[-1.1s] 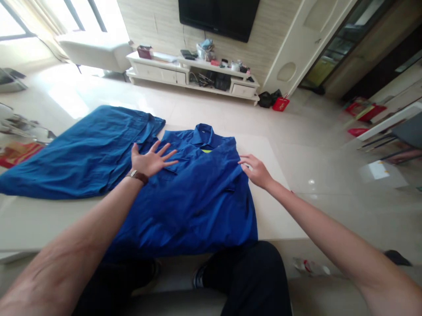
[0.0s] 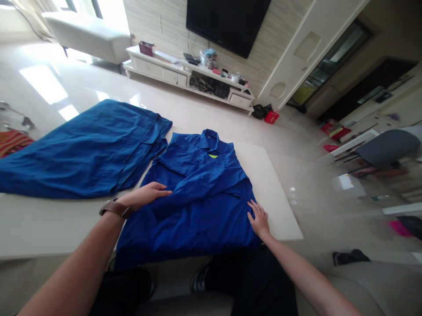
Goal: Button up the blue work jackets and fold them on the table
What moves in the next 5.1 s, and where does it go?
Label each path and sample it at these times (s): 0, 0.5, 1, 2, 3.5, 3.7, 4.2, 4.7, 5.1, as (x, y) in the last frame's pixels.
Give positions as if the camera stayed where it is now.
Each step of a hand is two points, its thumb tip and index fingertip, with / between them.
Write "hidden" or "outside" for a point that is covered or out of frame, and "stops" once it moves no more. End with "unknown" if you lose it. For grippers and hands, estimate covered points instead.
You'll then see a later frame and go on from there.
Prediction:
blue work jacket: (193, 197) (193, 195) (198, 195) (197, 193) (202, 197) (206, 204) (212, 221) (219, 256) (223, 283)
left hand: (173, 190)/(169, 190) (163, 193)/(161, 183) (177, 210)/(178, 188) (170, 193)/(167, 179) (135, 254)/(128, 253) (146, 254)/(139, 256) (135, 259)/(135, 254) outside/(117, 290) outside
right hand: (249, 212)/(248, 202) (250, 212)/(248, 202) (250, 203)/(249, 200) (236, 171)/(241, 169) (257, 247)/(263, 249) (257, 246)/(264, 248) unknown

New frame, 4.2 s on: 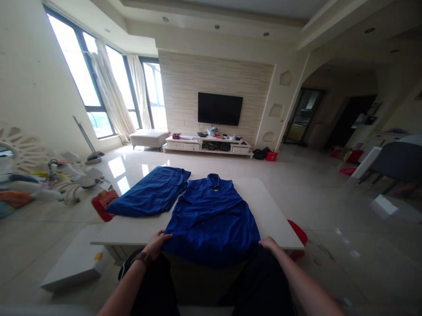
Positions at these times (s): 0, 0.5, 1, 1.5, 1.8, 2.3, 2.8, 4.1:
blue work jacket: (212, 217) (213, 225) (213, 230) (215, 238) (211, 212) (211, 222) (234, 207) (257, 196)
left hand: (173, 233)/(173, 232) (160, 249)/(169, 234) (154, 241)/(153, 242) unknown

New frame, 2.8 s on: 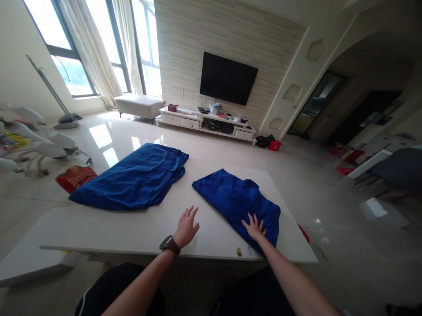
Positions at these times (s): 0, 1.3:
blue work jacket: (239, 205) (266, 194)
right hand: (243, 221)/(248, 213) (255, 211)/(261, 207)

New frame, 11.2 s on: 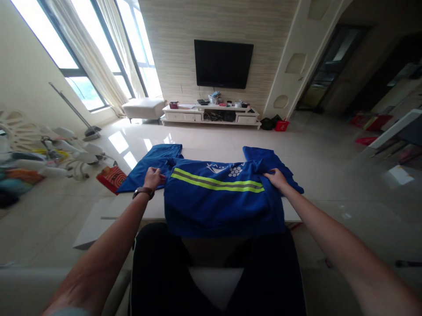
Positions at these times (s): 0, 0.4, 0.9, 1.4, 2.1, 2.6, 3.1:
blue work jacket: (223, 195) (218, 197) (217, 204) (212, 203) (213, 198) (210, 196) (206, 195)
left hand: (162, 176)/(164, 174) (173, 207)/(182, 192) (183, 206)/(188, 205) (180, 163)/(178, 161) (192, 188)/(189, 187) (192, 182)/(194, 180) (189, 179)/(191, 178)

